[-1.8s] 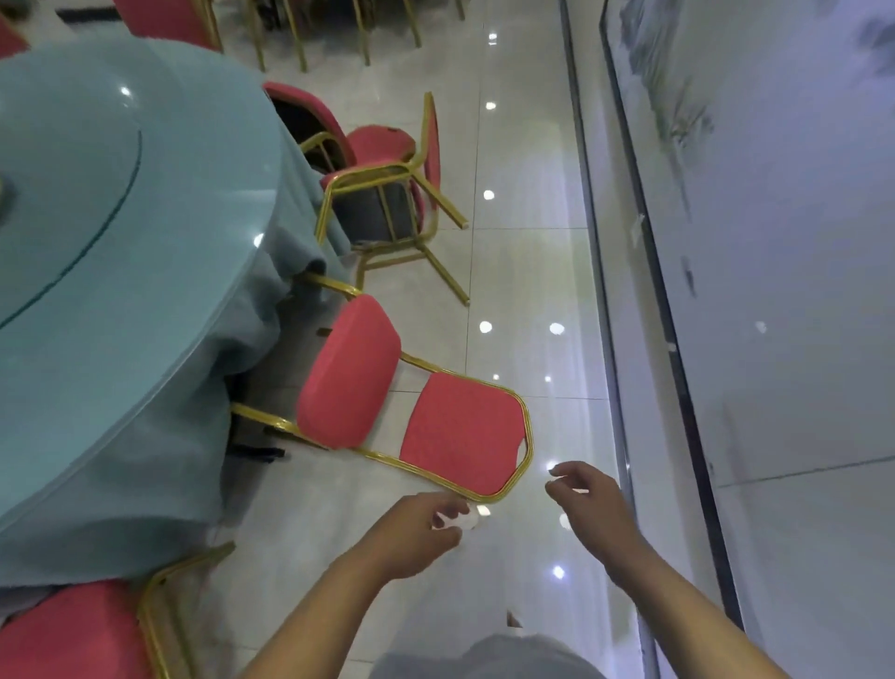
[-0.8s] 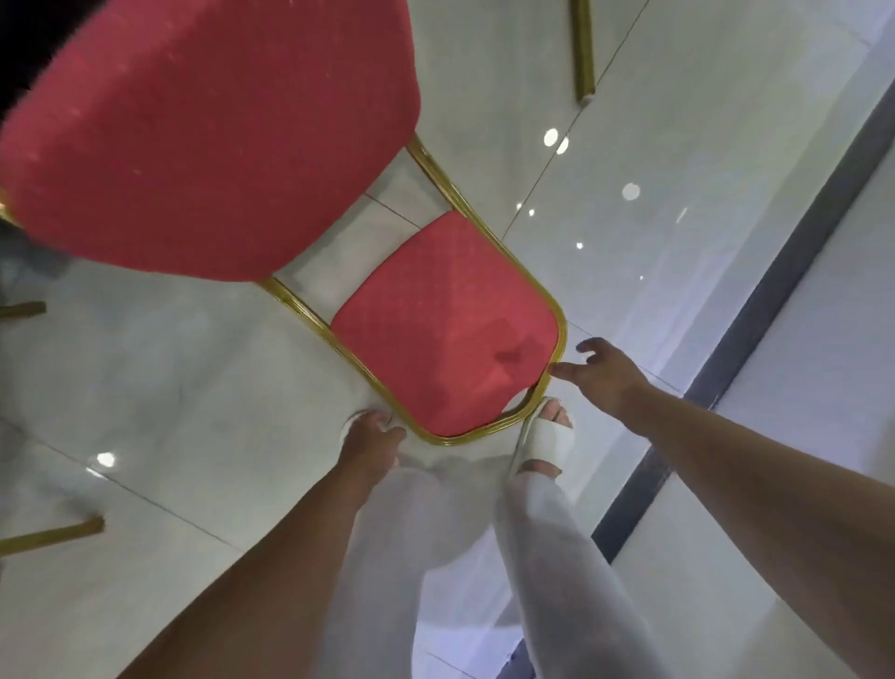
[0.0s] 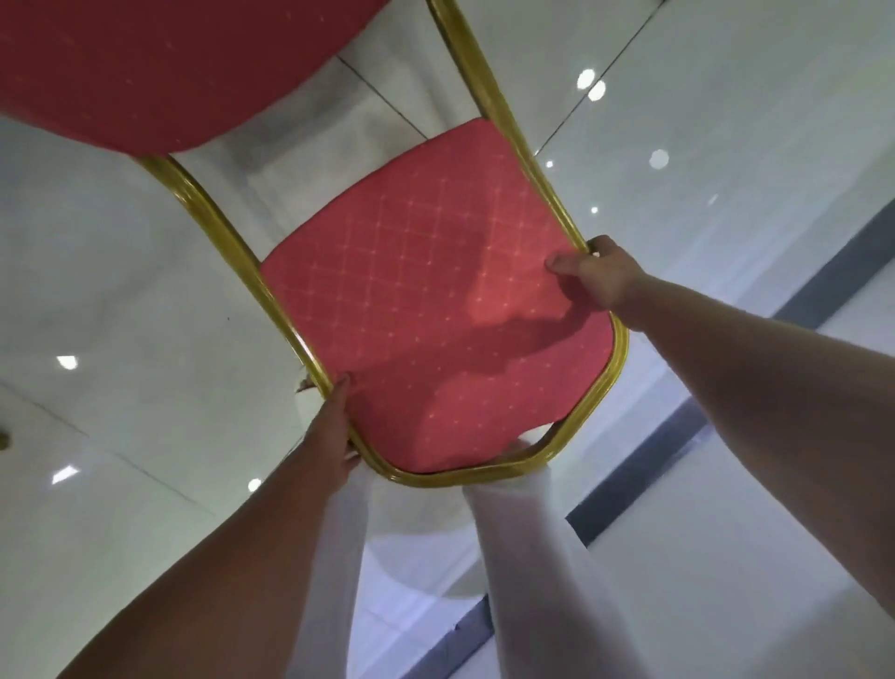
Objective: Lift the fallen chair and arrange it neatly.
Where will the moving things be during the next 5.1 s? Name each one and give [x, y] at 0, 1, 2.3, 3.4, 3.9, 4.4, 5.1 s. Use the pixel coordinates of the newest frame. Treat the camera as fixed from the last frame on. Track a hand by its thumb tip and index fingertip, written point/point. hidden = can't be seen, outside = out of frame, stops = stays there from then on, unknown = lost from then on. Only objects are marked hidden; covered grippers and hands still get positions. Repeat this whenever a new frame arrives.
red chair with gold frame: [378, 210] outside outside stops

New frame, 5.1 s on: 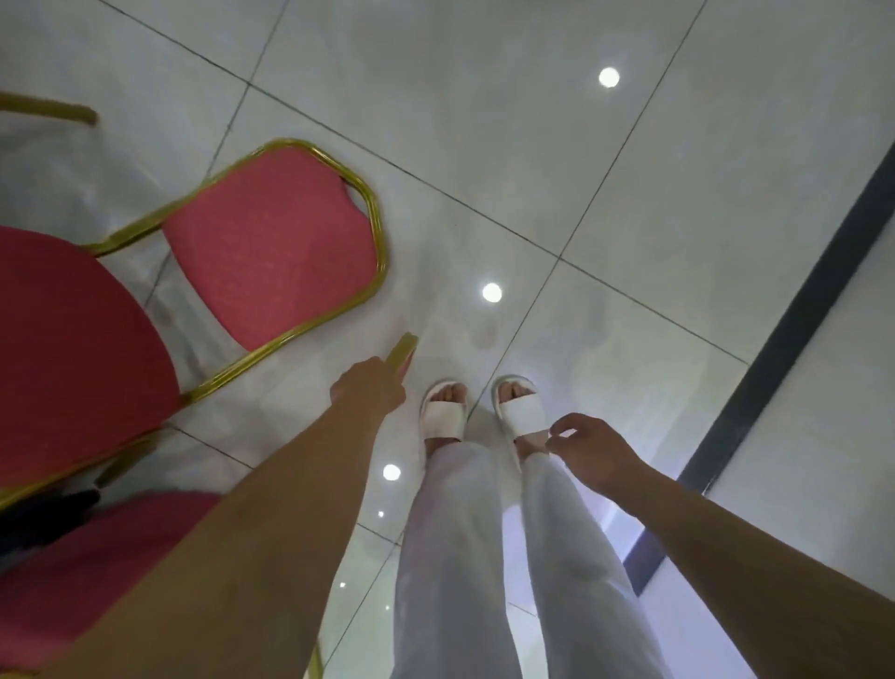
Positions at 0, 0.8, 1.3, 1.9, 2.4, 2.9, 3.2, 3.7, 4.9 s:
red chair with gold frame: [154, 546] [151, 669] outside outside outside stops
red chair with gold frame: [182, 287] [182, 287] [182, 287] [182, 287] [182, 287] [182, 287] [182, 287] [182, 287] [220, 290]
left hand: [402, 377]/[378, 380] outside unknown
right hand: [543, 443]/[545, 443] [505, 657]/[467, 510] unknown

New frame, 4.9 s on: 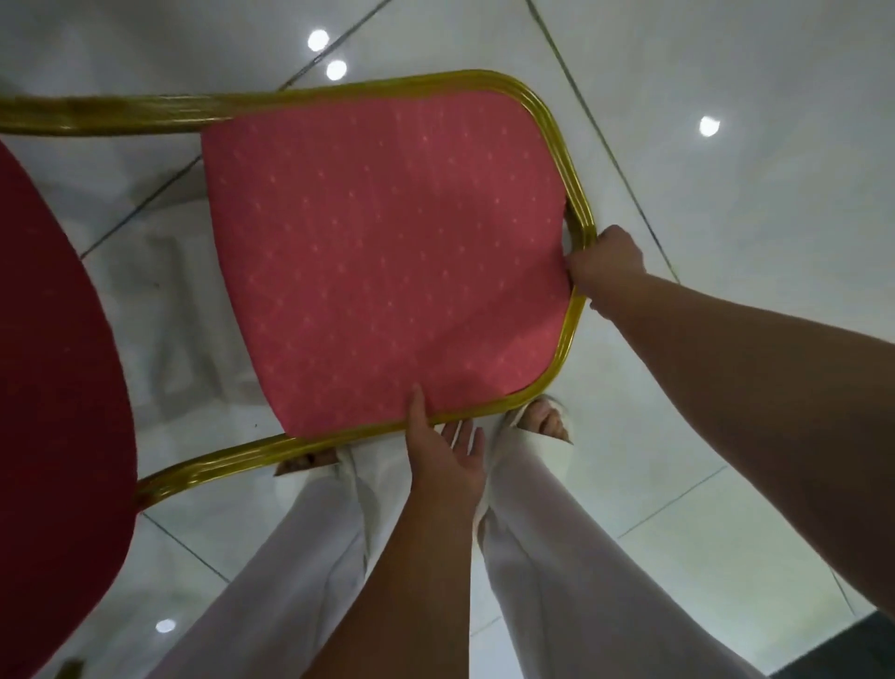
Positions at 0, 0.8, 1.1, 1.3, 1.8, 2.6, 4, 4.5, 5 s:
red chair with gold frame: [266, 287] outside hidden hidden hidden hidden hidden hidden hidden

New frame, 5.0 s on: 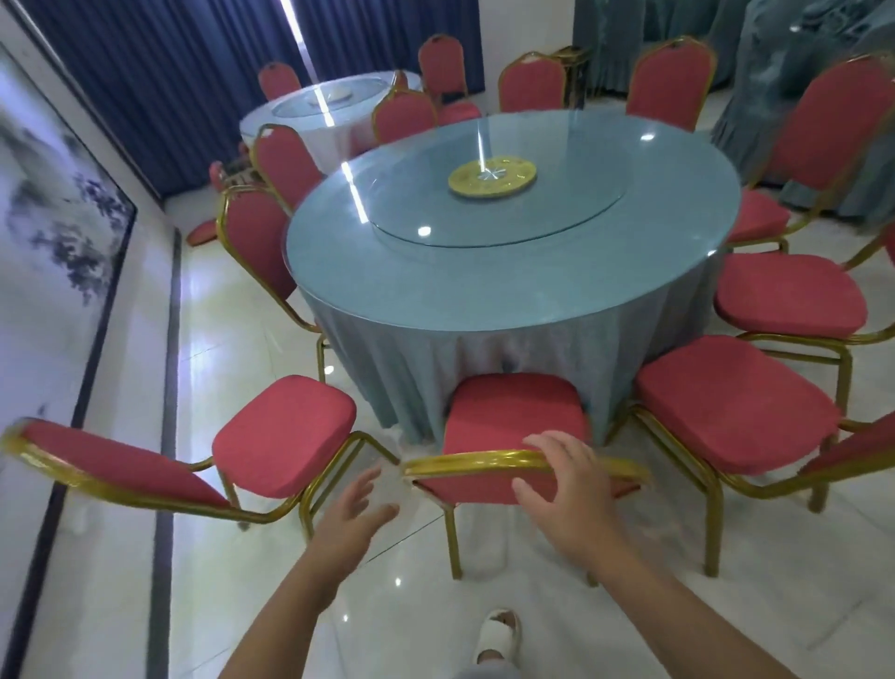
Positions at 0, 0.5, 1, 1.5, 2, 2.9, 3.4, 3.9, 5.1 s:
red chair with gold frame: [245, 455] [245, 455] [245, 455] [236, 451] [255, 455] [332, 411] [326, 400] [314, 383] [284, 352]
red chair with gold frame: [517, 441] [475, 459] stops
left hand: [402, 505]/[388, 468] [177, 572]/[173, 547] outside outside [50, 445]/[74, 435] [164, 360]/[182, 362] [169, 350]/[181, 359] [177, 331]/[186, 338] [182, 217]/[195, 201]
right hand: [514, 478]/[524, 440] [315, 556]/[310, 535] [54, 555]/[76, 518] [19, 490]/[33, 459] [77, 478]/[84, 452] [202, 413]/[205, 400] [203, 401]/[198, 393] [193, 384]/[192, 373] [181, 214]/[216, 213]

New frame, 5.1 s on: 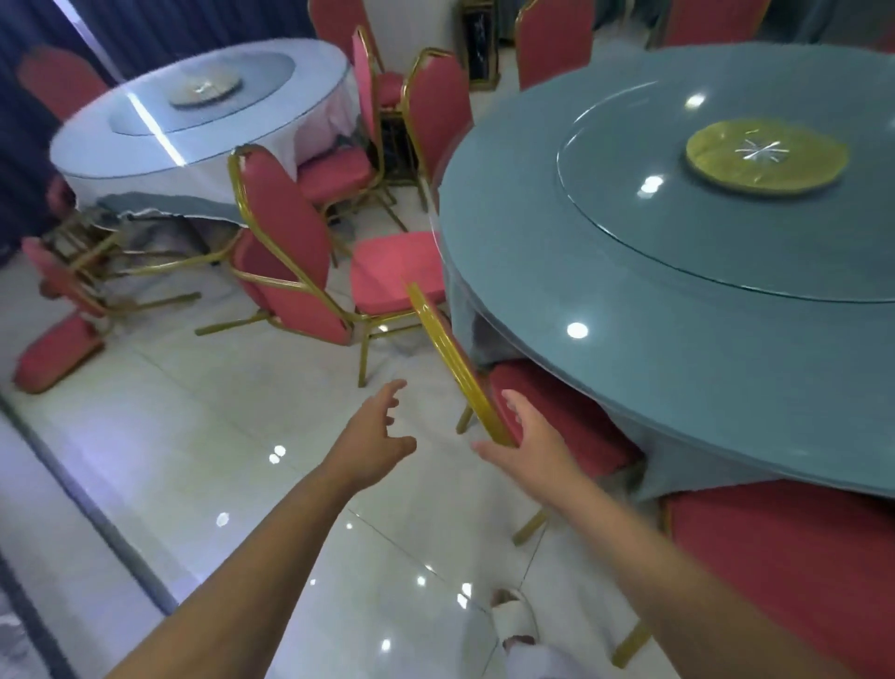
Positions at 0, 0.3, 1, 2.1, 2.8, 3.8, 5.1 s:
red chair with gold frame: [524, 413] [513, 386] [473, 424] [405, 488] [381, 533] [447, 458] [475, 432]
left hand: [416, 438]/[404, 379] [398, 349]/[407, 280] [342, 338]/[356, 351] [210, 453]/[239, 457] [189, 485]/[217, 502] [261, 413]/[311, 369] [307, 364]/[344, 344]
right hand: [470, 444]/[498, 391] [446, 396]/[455, 375] [379, 441]/[386, 399] [234, 591]/[263, 537] [194, 662]/[189, 569] [281, 490]/[369, 494] [325, 426]/[406, 436]

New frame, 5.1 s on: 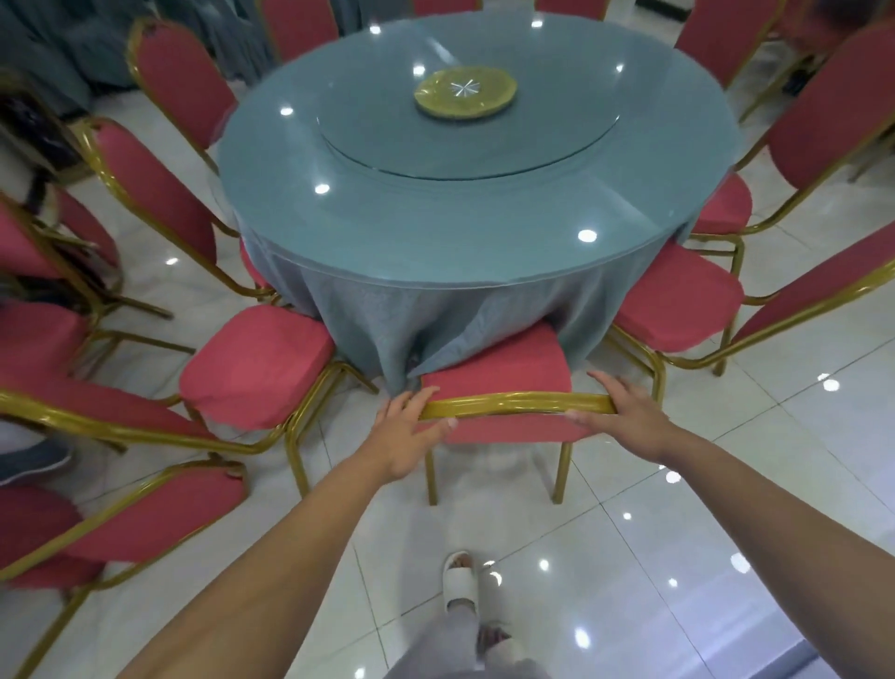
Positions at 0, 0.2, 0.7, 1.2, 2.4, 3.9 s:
red chair with gold frame: [503, 392] [502, 395] [482, 411] stops
red chair with gold frame: [217, 388] [217, 388] [217, 388] [217, 388] [232, 398] [293, 336]
left hand: [456, 419]/[438, 386] [393, 477]/[379, 423] [103, 634]/[84, 565] outside outside/[12, 340] [99, 296]/[103, 282]
right hand: [569, 413]/[586, 373] [507, 453]/[519, 398] [207, 568]/[225, 515] outside [21, 431]/[34, 411] [112, 351]/[132, 299]

